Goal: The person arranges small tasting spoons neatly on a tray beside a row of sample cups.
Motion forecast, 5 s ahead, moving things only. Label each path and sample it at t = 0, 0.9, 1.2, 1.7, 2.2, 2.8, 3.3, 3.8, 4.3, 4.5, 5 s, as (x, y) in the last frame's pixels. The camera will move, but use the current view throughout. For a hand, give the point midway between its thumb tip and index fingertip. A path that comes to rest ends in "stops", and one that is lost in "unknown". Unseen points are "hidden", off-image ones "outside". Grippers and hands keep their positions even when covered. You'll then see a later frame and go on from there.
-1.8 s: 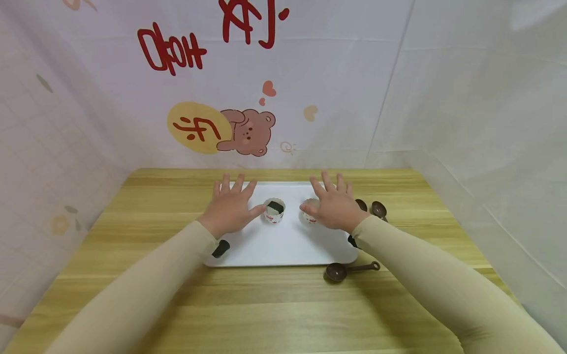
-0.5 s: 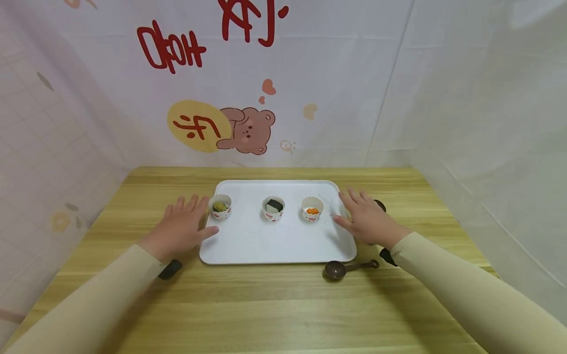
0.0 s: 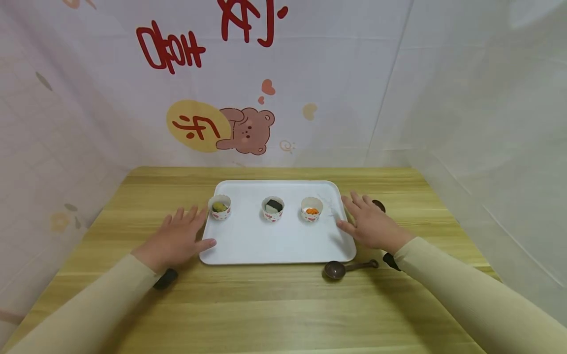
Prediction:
brown plastic spoon: (348, 267) (348, 267) (348, 267) (348, 267) (348, 267) (348, 268) (348, 270) (348, 271) (347, 271) (344, 267) (333, 246)
left hand: (211, 226) (210, 238) (210, 239) unknown
right hand: (342, 211) (344, 217) (345, 219) (349, 233) (359, 256) (364, 269) (364, 273) (365, 276) (365, 279) (363, 276) (349, 260)

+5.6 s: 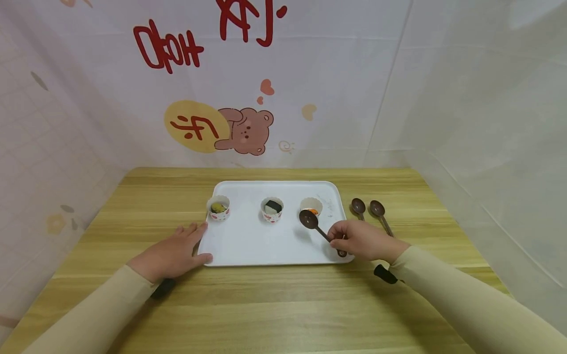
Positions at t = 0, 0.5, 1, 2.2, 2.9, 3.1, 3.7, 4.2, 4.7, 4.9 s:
brown plastic spoon: (320, 231) (308, 224) (291, 221) (254, 221) (247, 222) stops
right hand: (332, 246) (317, 240) (298, 239) (256, 242) (248, 242) stops

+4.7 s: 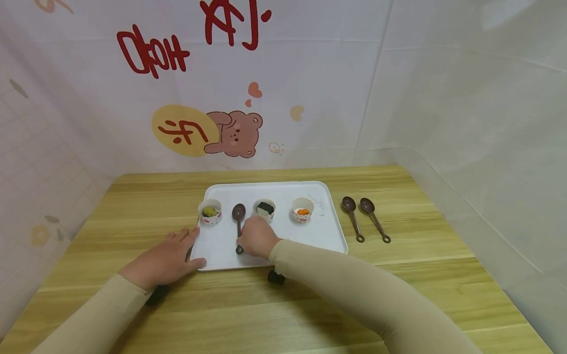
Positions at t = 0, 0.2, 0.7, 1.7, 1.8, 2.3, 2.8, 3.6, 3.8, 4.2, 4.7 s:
right hand: (242, 245) (242, 245) (241, 245) (241, 243) (240, 241) (246, 228) (259, 212) (284, 204) (288, 204) (296, 202) (304, 201)

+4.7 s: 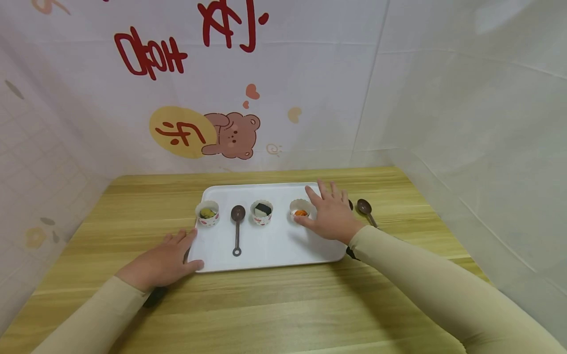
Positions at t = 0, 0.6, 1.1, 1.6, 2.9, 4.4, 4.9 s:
right hand: (301, 202) (313, 202) (325, 202) (345, 202) (378, 225) (380, 233) (379, 233)

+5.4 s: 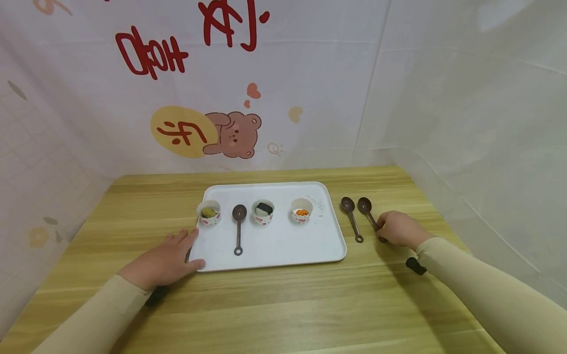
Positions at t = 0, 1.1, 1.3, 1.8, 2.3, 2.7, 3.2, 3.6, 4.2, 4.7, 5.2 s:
brown plastic spoon: (372, 219) (371, 216) (366, 211) (359, 208) (349, 205) (338, 207) (322, 209) (311, 211) (295, 217) (288, 221) (286, 224)
right hand: (380, 235) (378, 232) (373, 228) (365, 225) (354, 224) (343, 225) (327, 229) (316, 235) (300, 241) (293, 245) (291, 248)

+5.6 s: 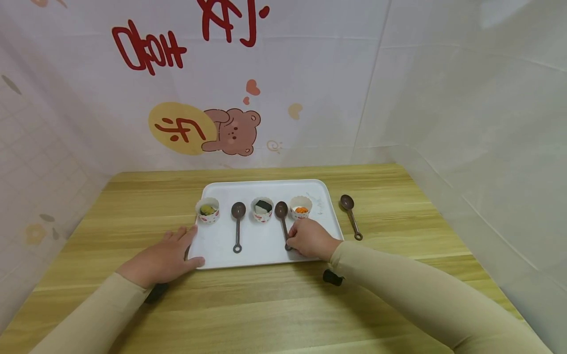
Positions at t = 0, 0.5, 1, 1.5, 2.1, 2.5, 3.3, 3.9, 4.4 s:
right hand: (290, 246) (290, 246) (289, 245) (289, 246) (291, 239) (300, 227) (314, 206) (320, 201) (321, 201)

